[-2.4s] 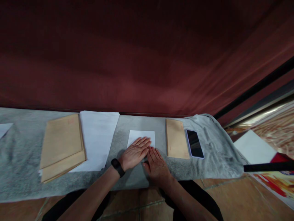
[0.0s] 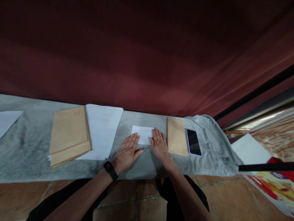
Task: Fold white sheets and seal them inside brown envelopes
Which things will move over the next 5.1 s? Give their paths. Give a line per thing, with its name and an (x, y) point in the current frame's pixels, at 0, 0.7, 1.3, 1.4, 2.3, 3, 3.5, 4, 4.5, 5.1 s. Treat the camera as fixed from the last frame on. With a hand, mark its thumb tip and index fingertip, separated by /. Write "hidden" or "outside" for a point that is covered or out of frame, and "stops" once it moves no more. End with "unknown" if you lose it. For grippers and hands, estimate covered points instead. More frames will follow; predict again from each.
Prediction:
folded white paper sheet: (143, 136) (143, 136) (140, 134) (145, 127) (144, 135) stops
left hand: (142, 152)/(139, 137) (144, 149)/(144, 137) (147, 139)/(148, 133) (144, 132)/(146, 130) (132, 137)/(131, 132) (134, 137)/(133, 136) (146, 141)/(142, 130) (140, 140)/(137, 130) (135, 140)/(134, 130) (143, 153)/(143, 140)
right hand: (151, 139)/(153, 130) (156, 136)/(156, 134) (153, 133)/(152, 134) (155, 131)/(154, 131) (155, 133)/(156, 127) (140, 142)/(139, 134) (143, 144)/(142, 133) (150, 141)/(152, 132) (153, 142)/(155, 133) (143, 152)/(142, 141)

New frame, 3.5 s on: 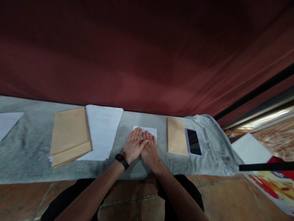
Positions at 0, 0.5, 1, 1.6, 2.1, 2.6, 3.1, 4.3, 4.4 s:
left hand: (146, 141)/(142, 131) (140, 140)/(137, 130) (135, 140)/(134, 130) (143, 153)/(143, 141) (141, 155)/(135, 139) (138, 152)/(133, 138) (142, 146)/(145, 135) (141, 138)/(138, 128) (142, 138)/(138, 128)
right hand: (143, 144)/(143, 134) (150, 142)/(152, 133) (153, 142)/(155, 133) (144, 153)/(143, 141) (147, 152)/(152, 140) (150, 150)/(154, 140) (143, 141)/(143, 133) (151, 137)/(158, 131) (150, 136)/(157, 129)

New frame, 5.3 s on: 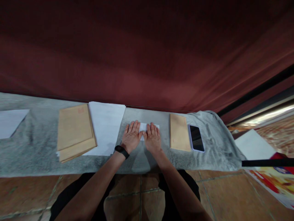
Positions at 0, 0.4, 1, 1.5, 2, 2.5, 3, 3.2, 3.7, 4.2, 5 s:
left hand: (141, 132)/(139, 124) (141, 132)/(138, 123) (142, 132)/(139, 123) (148, 146)/(146, 134) (143, 141)/(140, 130) (141, 138)/(138, 128) (139, 137)/(137, 127) (139, 136)/(138, 127) (148, 137)/(147, 128) (147, 133)/(144, 125) (144, 132)/(138, 123)
right hand: (145, 133)/(148, 125) (147, 133)/(154, 126) (150, 135)/(157, 127) (151, 136)/(157, 127) (155, 137)/(158, 128) (156, 137)/(158, 128) (147, 139)/(146, 131) (145, 140)/(144, 132) (148, 139)/(147, 130) (149, 135)/(150, 127) (153, 135)/(158, 127)

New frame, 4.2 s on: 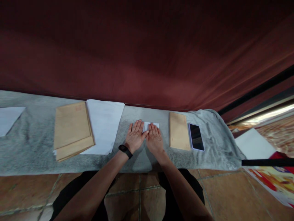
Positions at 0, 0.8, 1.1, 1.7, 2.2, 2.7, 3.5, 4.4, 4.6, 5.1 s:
left hand: (147, 132)/(143, 123) (143, 130)/(137, 121) (141, 130)/(136, 121) (148, 151)/(148, 138) (148, 155)/(147, 142) (148, 155)/(146, 142) (148, 150)/(145, 136) (144, 135)/(140, 126) (151, 139)/(151, 131) (156, 140)/(158, 133)
right hand: (149, 133)/(150, 126) (152, 133)/(158, 125) (153, 133)/(158, 125) (154, 133)/(158, 125) (135, 138)/(131, 134) (136, 130)/(135, 124) (147, 135)/(151, 125) (154, 140)/(158, 130) (151, 145)/(152, 135) (149, 152)/(152, 143)

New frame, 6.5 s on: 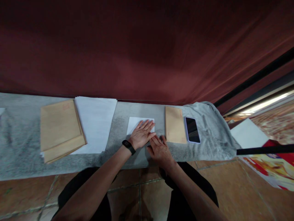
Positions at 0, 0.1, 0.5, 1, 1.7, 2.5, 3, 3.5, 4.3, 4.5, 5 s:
left hand: (154, 134)/(155, 125) (154, 132)/(155, 124) (151, 130)/(149, 120) (148, 129)/(142, 118) (142, 134)/(133, 122) (141, 149)/(137, 136) (140, 148)/(137, 134) (144, 148)/(137, 134) (138, 136)/(130, 125) (143, 133)/(139, 123) (144, 128)/(139, 119)
right hand: (148, 147)/(147, 138) (148, 147)/(147, 138) (148, 147)/(147, 137) (148, 147)/(147, 137) (150, 140)/(147, 136) (129, 134)/(128, 128) (136, 131)/(136, 122) (142, 131)/(144, 122) (149, 131)/(154, 122) (148, 131)/(150, 122) (145, 131)/(145, 122)

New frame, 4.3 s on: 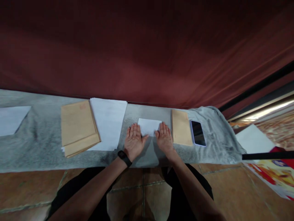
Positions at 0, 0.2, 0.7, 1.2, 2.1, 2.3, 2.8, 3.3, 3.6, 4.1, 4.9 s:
left hand: (147, 136)/(139, 126) (151, 134)/(147, 124) (152, 129)/(148, 120) (146, 129)/(142, 120) (138, 135)/(144, 128) (139, 132)/(144, 128) (140, 122)/(138, 121) (139, 126)/(139, 117) (139, 127)/(140, 120) (151, 134)/(146, 124) (146, 132)/(143, 123)
right hand: (157, 132)/(161, 124) (156, 132)/(157, 123) (153, 132)/(153, 124) (154, 131)/(159, 123) (154, 138)/(154, 128) (157, 137)/(154, 129) (161, 123)/(160, 127) (161, 124)/(161, 118) (149, 131)/(149, 123) (150, 132)/(150, 124) (151, 130)/(153, 122)

